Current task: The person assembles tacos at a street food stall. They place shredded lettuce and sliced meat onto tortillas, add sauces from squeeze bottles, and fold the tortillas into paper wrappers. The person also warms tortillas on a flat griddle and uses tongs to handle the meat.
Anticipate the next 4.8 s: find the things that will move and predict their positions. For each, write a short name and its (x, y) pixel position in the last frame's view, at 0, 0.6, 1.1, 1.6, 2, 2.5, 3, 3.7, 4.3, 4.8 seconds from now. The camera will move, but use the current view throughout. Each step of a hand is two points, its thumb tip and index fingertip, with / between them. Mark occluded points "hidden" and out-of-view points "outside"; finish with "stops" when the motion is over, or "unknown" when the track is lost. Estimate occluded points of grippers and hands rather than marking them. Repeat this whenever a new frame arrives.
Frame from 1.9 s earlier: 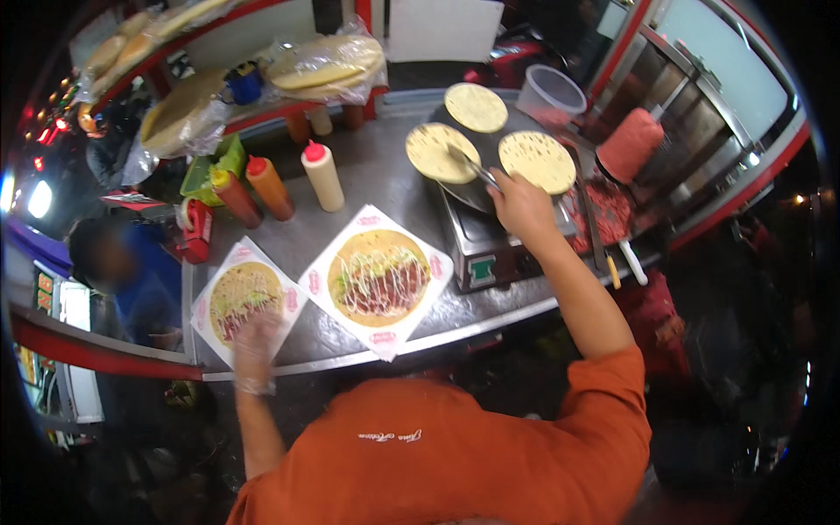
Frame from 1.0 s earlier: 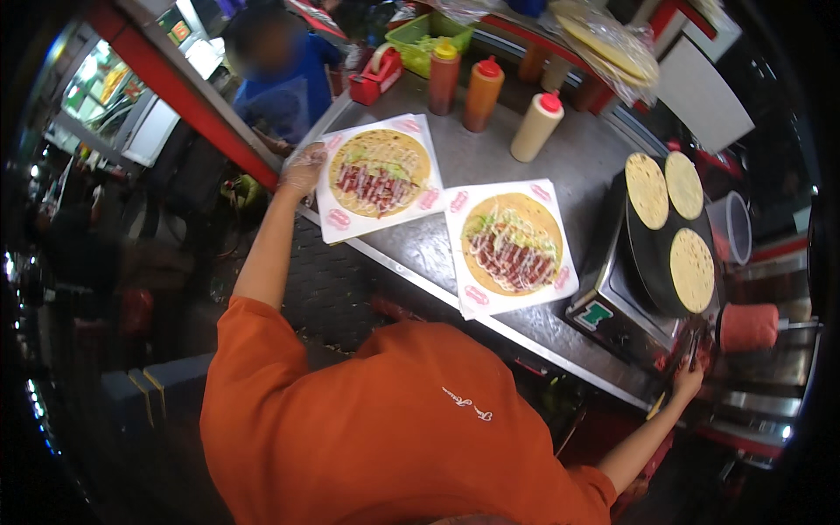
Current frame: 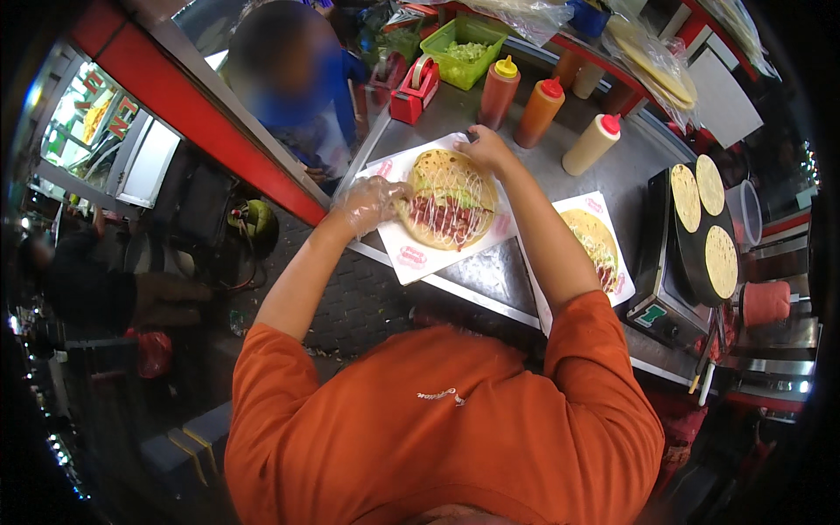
filled tortilla in paper wrapper: (446, 199) (436, 201) (452, 215) (444, 232) (431, 226) (430, 217) (430, 193) (416, 194) (427, 209) (431, 212)
left hand: (402, 207)/(405, 195) (422, 218)/(431, 206) (430, 230)/(431, 207) (413, 242)/(430, 228) (401, 250)/(415, 233) (416, 243)/(421, 227) (426, 188)/(424, 172) (376, 197)/(381, 206) (406, 230)/(406, 215) (422, 214)/(425, 201)
right hand: (457, 145)/(468, 134) (444, 195)/(450, 192) (462, 159)/(480, 138) (422, 269)/(420, 266) (422, 264)/(421, 263) (433, 235)/(431, 232) (427, 215)/(430, 211) (433, 209)/(431, 198) (450, 198)/(449, 183) (456, 219)/(448, 196)

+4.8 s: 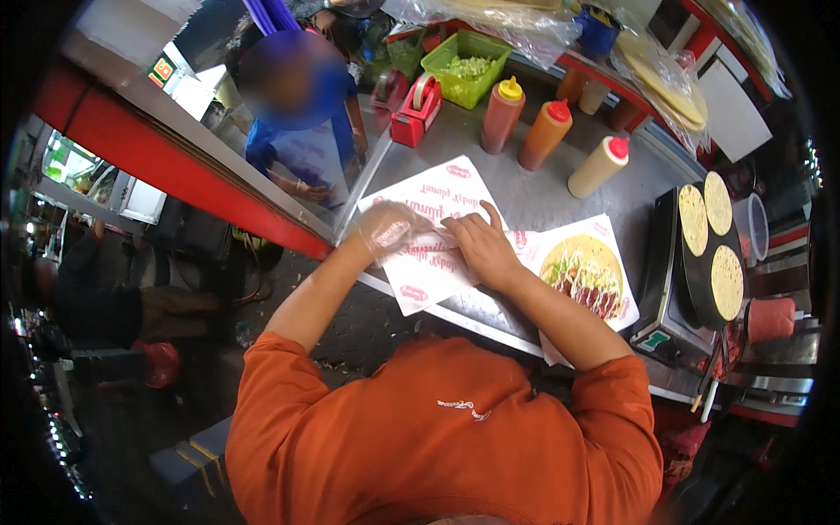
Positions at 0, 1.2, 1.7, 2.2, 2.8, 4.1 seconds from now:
filled tortilla in paper wrapper: (433, 239) (455, 233) (460, 226) (463, 214) (462, 209) (448, 188)
left hand: (425, 240)/(428, 226) (443, 258)/(435, 236) (463, 243)/(466, 204) (445, 241)/(448, 234) (452, 261)/(454, 255) (447, 218)/(419, 185)
right hand: (459, 246)/(450, 223) (457, 236)/(464, 259) (452, 251)/(462, 197) (483, 244)/(489, 252) (493, 238)/(496, 234) (475, 239)/(475, 217)

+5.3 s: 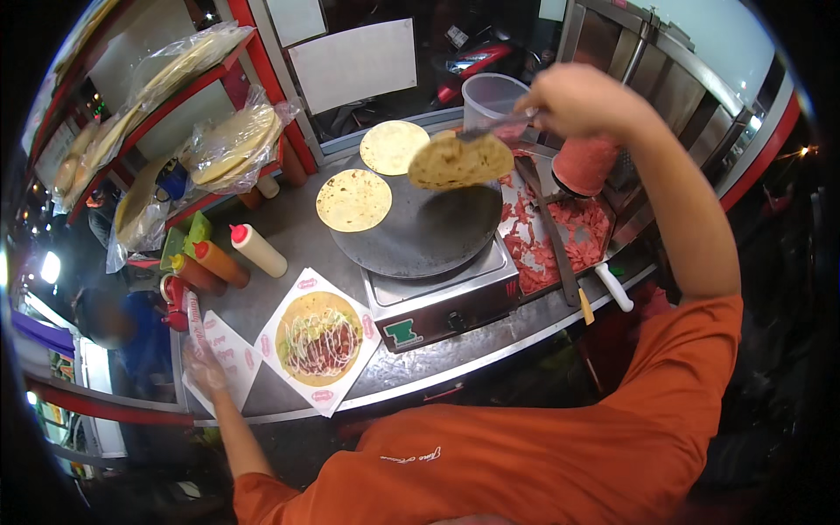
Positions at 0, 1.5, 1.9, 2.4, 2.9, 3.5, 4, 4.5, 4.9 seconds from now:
metal tongs: (496, 127) (377, 220) (410, 252) (505, 135) (476, 168) (498, 170) (514, 141) (485, 168) (511, 125)
filled tortilla in paper wrapper: (197, 328) (207, 311) stops
small toasted tortilla: (353, 201) (337, 206) (351, 215) stops
large toasted tortilla: (459, 160) (448, 198) (448, 198) (448, 198) (448, 198) (448, 198) (464, 139) (444, 165) (477, 185)
left hand: (205, 343)/(189, 342) (229, 326)/(222, 315) (288, 238)/(291, 230) (360, 224)/(374, 213) (252, 355)/(257, 352) (273, 350)/(272, 356) (284, 352)/(281, 346) stops
right hand: (548, 129)/(523, 115) (405, 252)/(398, 232) (416, 264)/(419, 280) (535, 143)/(527, 147) (499, 213)/(499, 195) (518, 205)/(524, 183) (528, 167)/(534, 163) (529, 170)/(512, 160) (542, 128)/(546, 125)

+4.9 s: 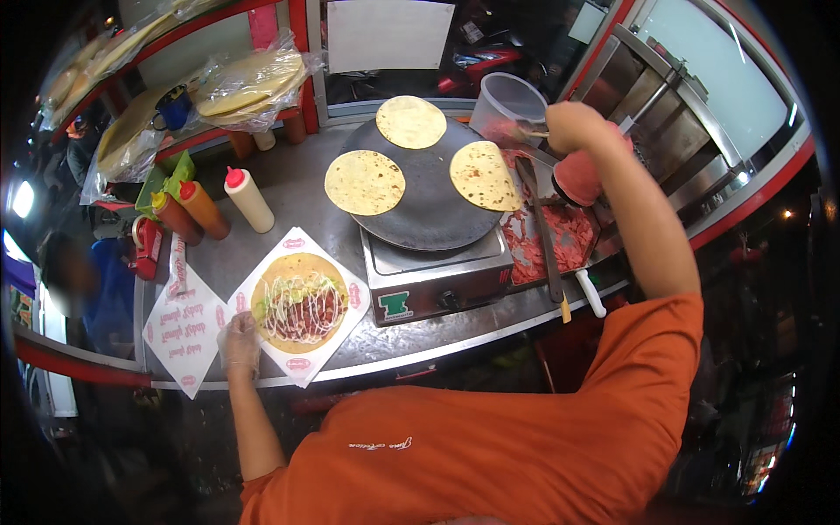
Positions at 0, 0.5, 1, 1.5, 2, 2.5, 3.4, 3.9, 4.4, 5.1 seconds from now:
metal tongs: (528, 129) (541, 200) (534, 236) stops
large filled tortilla in paper wrapper: (301, 303) (302, 302) (305, 304) (300, 298) (316, 307) (313, 322) (296, 302) (288, 298) (277, 332) (284, 308)
left hand: (249, 318)/(252, 317) (261, 321)/(261, 313) (276, 331)/(279, 320) (289, 314)/(298, 302) (308, 331)/(304, 310) (300, 341)/(305, 325) (299, 294)/(293, 285) (273, 305)/(266, 286) (270, 354)/(259, 331) (268, 313)/(264, 299)
right hand: (556, 138)/(560, 136) (547, 225)/(557, 213) (283, 254)/(294, 233) (299, 276)/(299, 272) (301, 255)/(312, 228) (314, 362)/(304, 359) (315, 313)/(315, 304) (307, 301)/(308, 298) (302, 343)/(293, 321) (295, 294)/(294, 284)

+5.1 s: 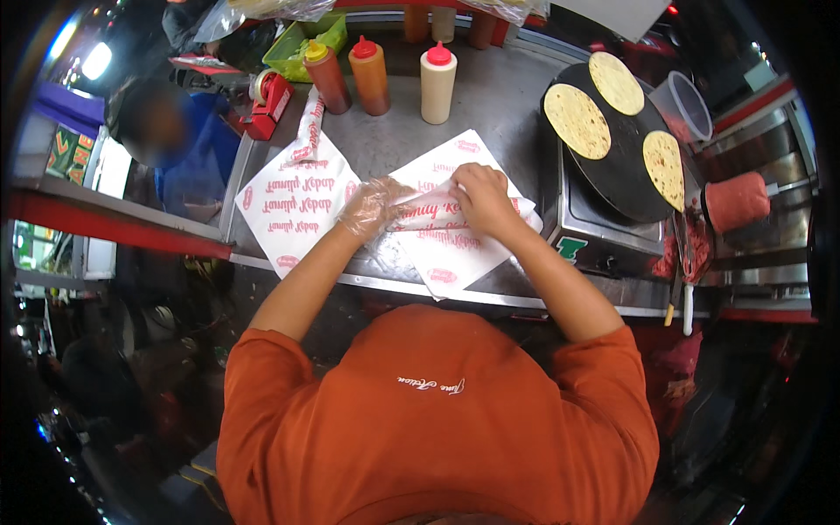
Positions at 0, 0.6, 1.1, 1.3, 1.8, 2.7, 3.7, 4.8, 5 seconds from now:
metal tongs: (684, 243) (684, 243) (684, 243) (684, 243) (684, 243) (684, 243) (684, 243) (679, 215) (704, 217)
large filled tortilla in paper wrapper: (433, 210) (440, 198) (455, 204) (453, 202) (447, 209) (477, 252) (464, 237) (427, 192) (433, 200)
left hand: (410, 209)/(408, 193) (436, 219)/(433, 211) (422, 254)/(425, 230) (426, 242)/(435, 216) (430, 240)/(422, 208) (487, 195)/(486, 171) (471, 239)/(473, 224) (435, 197)/(378, 133) (435, 215)/(387, 146)
right hand: (451, 199)/(452, 189) (406, 166)/(397, 148) (267, 131)/(264, 137) (300, 166)/(303, 167) (448, 212)/(443, 220) (452, 264)/(472, 237) (447, 241)/(458, 213) (668, 245)/(680, 238) (695, 240)/(706, 229)

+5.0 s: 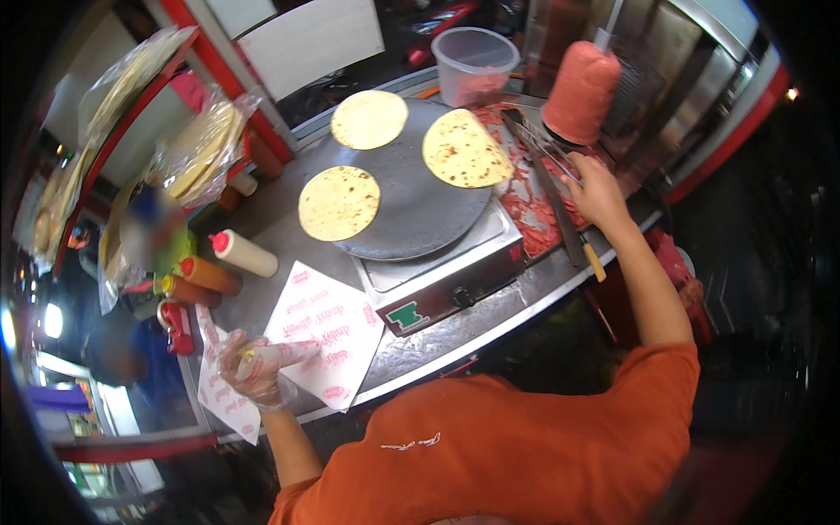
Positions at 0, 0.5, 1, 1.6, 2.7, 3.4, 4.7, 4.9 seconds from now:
metal tongs: (549, 151) (363, 151) (350, 245) (478, 219) (519, 214) (242, 365) (529, 160) (527, 170)
large filled tortilla in paper wrapper: (273, 356) (294, 341) (248, 340) (211, 373) (212, 339) (211, 461) (213, 307) (206, 308)
small toasted tortilla: (339, 203) (335, 160) (331, 225) (315, 336) stops
large toasted tortilla: (466, 150) (466, 150) (466, 150) (466, 150) (466, 150) (235, 377) (219, 388) (219, 388)
left hand: (279, 366)/(222, 342) (326, 345)/(262, 313) (267, 334)/(250, 333) (215, 359)/(204, 360) (222, 325)/(205, 326) (215, 451)/(196, 448) (214, 297)/(198, 294) (206, 294)/(195, 290)
right hand: (565, 176)/(571, 153) (403, 167)/(409, 166) (403, 256)/(415, 273) (535, 244)/(519, 206) (554, 209)/(572, 237) (269, 365)/(277, 360) (545, 179)/(549, 156) (533, 186)/(547, 169)

